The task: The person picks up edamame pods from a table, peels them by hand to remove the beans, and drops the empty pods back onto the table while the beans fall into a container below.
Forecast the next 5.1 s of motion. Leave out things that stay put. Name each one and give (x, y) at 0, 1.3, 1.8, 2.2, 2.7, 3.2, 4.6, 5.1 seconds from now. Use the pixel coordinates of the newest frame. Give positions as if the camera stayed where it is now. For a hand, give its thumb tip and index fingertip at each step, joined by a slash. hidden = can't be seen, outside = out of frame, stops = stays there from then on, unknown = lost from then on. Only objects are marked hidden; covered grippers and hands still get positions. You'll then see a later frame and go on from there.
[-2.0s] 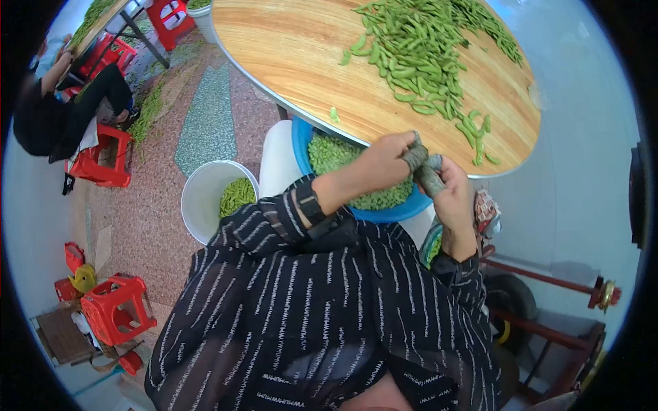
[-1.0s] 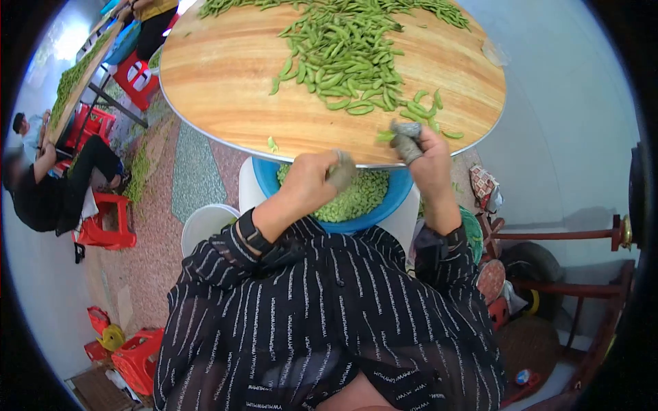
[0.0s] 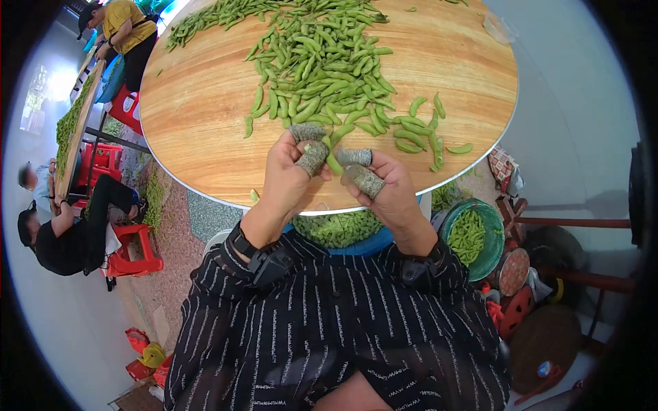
green edamame pod: (333, 162) (339, 172) (338, 167) (337, 162) (333, 163) (323, 155) (323, 158) (400, 130)
left hand: (324, 145)/(325, 133) (317, 198)/(316, 182) (323, 192)/(321, 174) (333, 174)/(327, 172) (337, 159)/(333, 162) (317, 157)/(320, 156) (321, 170)/(315, 154) (332, 198)/(339, 185)
right hand: (352, 172)/(343, 152) (349, 182)/(343, 186) (345, 177)/(343, 174) (340, 177)/(336, 168) (337, 175)/(333, 172) (338, 171)/(338, 167) (334, 171)/(326, 157) (411, 135)/(408, 119)

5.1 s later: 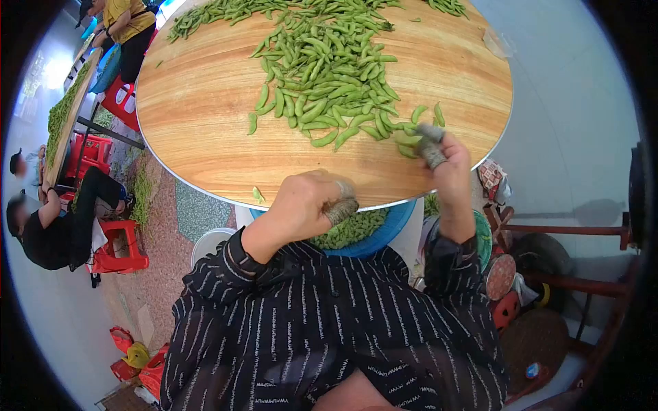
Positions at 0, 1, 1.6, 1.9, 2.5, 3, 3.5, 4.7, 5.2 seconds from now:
green edamame pod: hidden (348, 153) (355, 168) (357, 170) (360, 168) (356, 165) (353, 172) (341, 177) (338, 182)
left hand: (341, 206)/(349, 194) (336, 160)/(334, 145) (340, 192)/(336, 171) (337, 198)/(329, 177) (353, 187)/(348, 168) (335, 158)/(349, 173) (349, 181)/(349, 177) (339, 180)/(334, 167) (336, 182)/(333, 173)
right hand: (422, 146)/(419, 129) (364, 164)/(359, 157) (371, 180)/(362, 179) (371, 183)/(365, 185) (366, 183)/(361, 177) (364, 177)/(357, 174) (357, 188)/(351, 189) (350, 190)/(346, 188) (350, 191)/(348, 189)

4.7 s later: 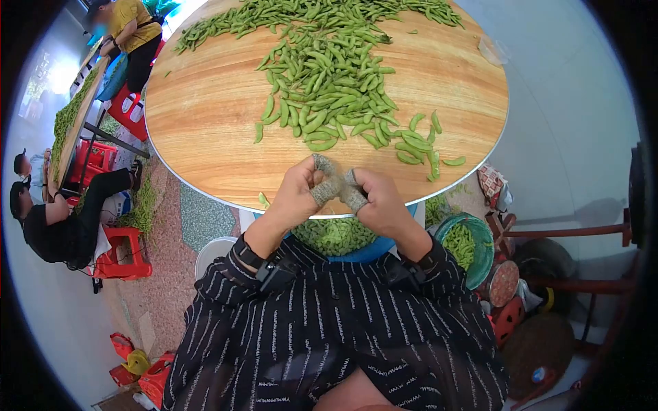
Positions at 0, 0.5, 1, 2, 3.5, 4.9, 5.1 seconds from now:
green edamame pod: (342, 181) (340, 186) (342, 190) (405, 149) hidden hidden hidden
green edamame pod: hidden hidden hidden hidden (352, 177) (335, 171) (342, 170)
left hand: (340, 183)/(336, 171) (338, 185)/(335, 177) (335, 194)/(329, 186) (333, 192)/(335, 179) (342, 200)/(342, 182) (332, 172)/(337, 165) (337, 171)/(343, 163)
right hand: (351, 193)/(347, 192) (351, 194)/(349, 192) (350, 201)/(345, 196) (416, 165)/(417, 154) (362, 184)/(355, 181) (348, 188)/(348, 180) (356, 185)/(351, 176)

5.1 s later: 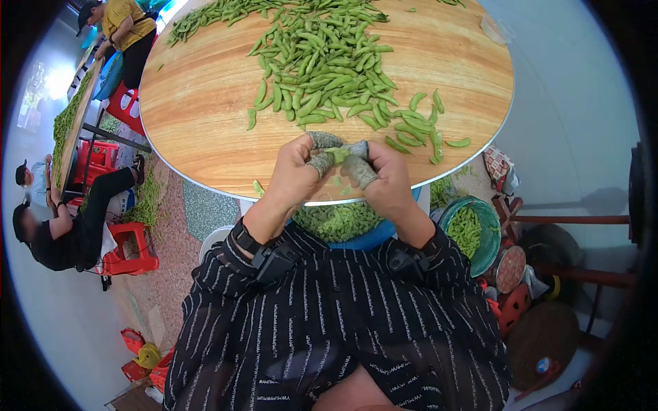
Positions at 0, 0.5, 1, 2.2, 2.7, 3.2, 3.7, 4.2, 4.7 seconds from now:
green edamame pod: (337, 154) (410, 142) hidden hidden hidden hidden hidden hidden hidden
green edamame pod: hidden hidden (340, 112) (337, 144) (339, 151) (339, 156) (342, 158) (331, 153) (332, 154)
left hand: (331, 155)/(338, 147) (328, 132)/(329, 120) (333, 120)/(326, 109) (321, 185)/(318, 157) (319, 185)/(320, 161) (315, 153)/(327, 166) (335, 158)/(335, 157) (329, 157)/(328, 157) (322, 167)/(324, 156)
right hand: (352, 169)/(346, 161) (423, 155)/(421, 139) (366, 159)/(362, 148) (345, 162)/(340, 158) (350, 160)/(342, 161) (346, 169)/(341, 164) (347, 174)/(341, 172) (342, 174)/(343, 166) (341, 172)/(336, 162)

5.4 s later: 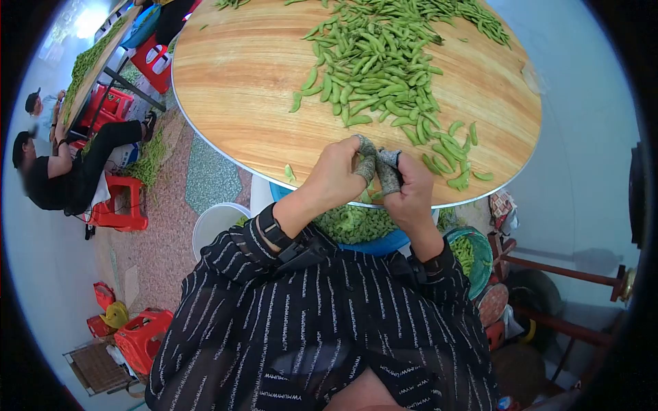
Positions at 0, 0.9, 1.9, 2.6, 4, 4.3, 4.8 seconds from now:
green edamame pod: (375, 158) (372, 156) (461, 163) hidden hidden hidden hidden
left hand: (361, 173)/(363, 163) (366, 158)/(373, 149) (376, 128)/(366, 116) (372, 163)/(375, 147) (372, 177)/(364, 162) (369, 185)/(371, 159) (361, 177)/(368, 165)
right hand: (389, 172)/(385, 159) (378, 165)/(378, 158) (468, 169)/(471, 151) (389, 169)/(383, 150) (398, 181)/(390, 172) (394, 184)/(388, 174) (390, 181)/(384, 169)

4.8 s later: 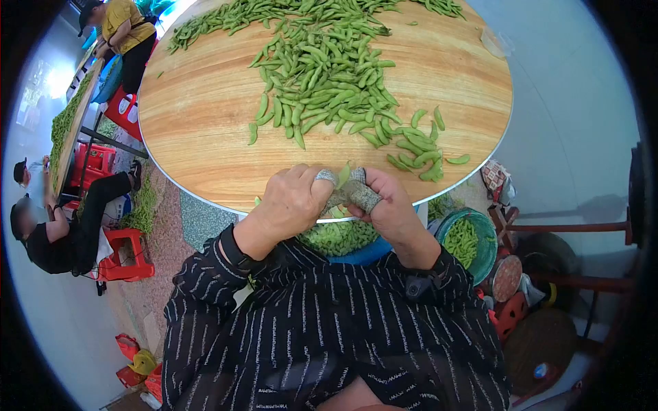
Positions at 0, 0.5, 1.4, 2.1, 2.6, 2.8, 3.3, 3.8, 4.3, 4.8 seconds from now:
green edamame pod: (343, 176) (340, 176) (336, 184) (340, 177) (338, 175) (342, 181) (442, 143) hidden hidden hidden
green edamame pod: hidden hidden hidden hidden hidden hidden hidden (351, 157) (346, 150) (354, 175)
left hand: (322, 196)/(325, 183) (333, 179)/(331, 175) (332, 184)/(335, 183) (329, 191)/(334, 171) (329, 181)/(334, 169) (324, 186)/(332, 173) (372, 156)/(367, 143) (346, 166)/(343, 160) (335, 155)/(332, 146) (334, 197)/(340, 173)
right hand: (348, 195)/(339, 185) (346, 191)/(339, 184) (348, 201)/(340, 183) (356, 198)/(352, 183) (354, 189)/(345, 172) (357, 187)/(349, 171) (445, 166)/(441, 151) (381, 164)/(372, 154) (379, 177)/(371, 170) (365, 191)/(358, 178)

